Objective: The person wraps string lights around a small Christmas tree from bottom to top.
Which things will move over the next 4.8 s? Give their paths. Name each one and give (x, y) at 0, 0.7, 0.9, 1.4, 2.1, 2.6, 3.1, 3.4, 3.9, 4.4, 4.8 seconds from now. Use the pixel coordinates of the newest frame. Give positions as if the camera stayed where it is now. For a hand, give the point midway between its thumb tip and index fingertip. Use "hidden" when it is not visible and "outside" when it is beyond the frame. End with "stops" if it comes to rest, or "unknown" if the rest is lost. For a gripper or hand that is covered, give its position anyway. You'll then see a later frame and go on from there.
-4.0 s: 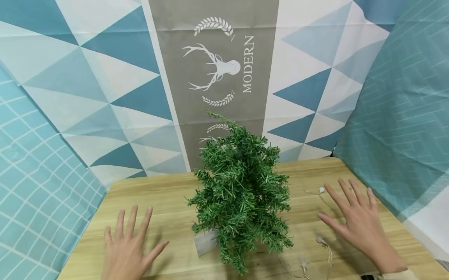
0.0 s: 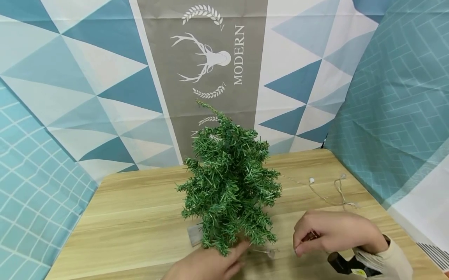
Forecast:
string lights with white bulbs: (295, 249) (291, 226) (288, 212) (288, 204) (298, 187) (298, 200) (299, 223) (313, 213) (300, 189) (287, 190) (283, 175)
left hand: (244, 266) (241, 260) (240, 258) (251, 271) (260, 277) (281, 257) (279, 228) (271, 223) (261, 221) stops
right hand: (300, 258) (279, 229) (278, 210) (277, 200) (294, 184) (293, 198) (300, 226) (301, 210) (287, 183) (274, 178) (270, 161)

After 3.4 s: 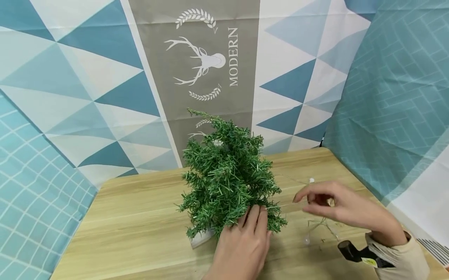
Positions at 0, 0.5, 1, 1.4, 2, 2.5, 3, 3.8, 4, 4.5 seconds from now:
string lights with white bulbs: (309, 212) (296, 188) (284, 189) (279, 175) (286, 171) (295, 157) (288, 140) (259, 104) (255, 101) hidden
left hand: (267, 222) (258, 221) (257, 222) (256, 224) (256, 226) (254, 228) (254, 228) (262, 246) (221, 239) unknown
right hand: (297, 209) (284, 182) (272, 178) (267, 161) (272, 149) (293, 131) (286, 112) (254, 79) (249, 71) unknown

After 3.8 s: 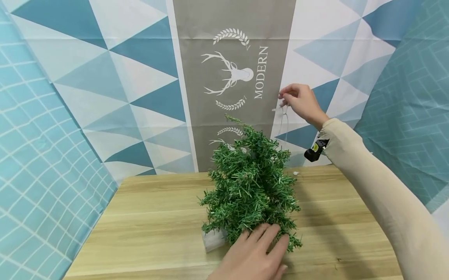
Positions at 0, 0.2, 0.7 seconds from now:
left hand: (284, 250) (253, 236) unknown

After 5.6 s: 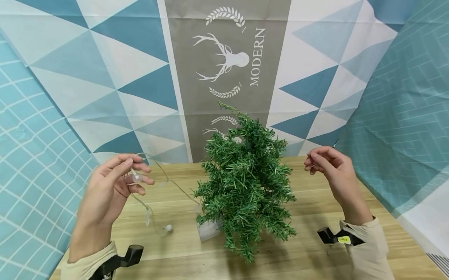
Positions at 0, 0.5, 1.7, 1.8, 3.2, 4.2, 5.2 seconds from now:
string lights with white bulbs: (147, 179) (152, 185) (172, 212) (172, 219) (274, 223) (239, 192) (284, 185)
small green Christmas tree: (247, 185) (247, 185) (247, 185) (247, 185) (238, 177) (243, 165) (243, 165)
left hand: (130, 164) (136, 171) (155, 203) (155, 209) (224, 237) (170, 186) (197, 179)
right hand: (308, 157) (303, 201) (198, 254) (208, 253) (260, 234) (292, 209) unknown

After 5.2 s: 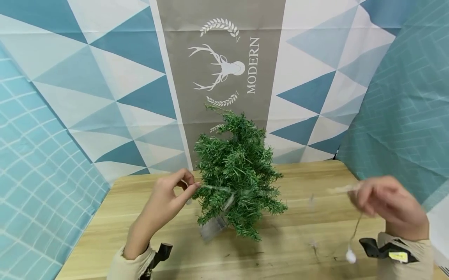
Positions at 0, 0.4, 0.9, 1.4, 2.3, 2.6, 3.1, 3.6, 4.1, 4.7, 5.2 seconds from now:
string lights with white bulbs: (281, 193) (290, 181) (271, 199) (253, 191) (252, 206) (257, 194) (265, 234) (279, 227) (286, 237) (281, 241) (298, 210)
small green Christmas tree: (239, 173) (239, 173) (239, 173) (239, 173) (248, 182) (251, 179) (254, 182) stops
left hand: (193, 188) (203, 189) (213, 197) (216, 196) (216, 219) (218, 218) (221, 227) (219, 224) (223, 233) (223, 244) (228, 232)

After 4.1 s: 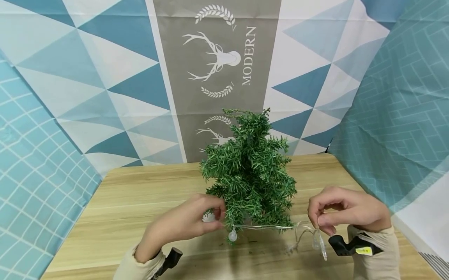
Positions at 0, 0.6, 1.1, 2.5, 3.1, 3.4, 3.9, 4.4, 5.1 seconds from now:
string lights with white bulbs: (281, 227) (276, 231) (293, 201) (300, 164) (306, 160) (311, 156) (329, 148) (311, 134) (271, 101)
left hand: (219, 225) (219, 235) (224, 223) (221, 209) (217, 204) (214, 201) (191, 185) (184, 163) (201, 115)
right hand: (319, 227) (313, 226) (323, 193) (299, 156) (308, 148) (319, 139) (336, 127) (318, 102) (261, 80)

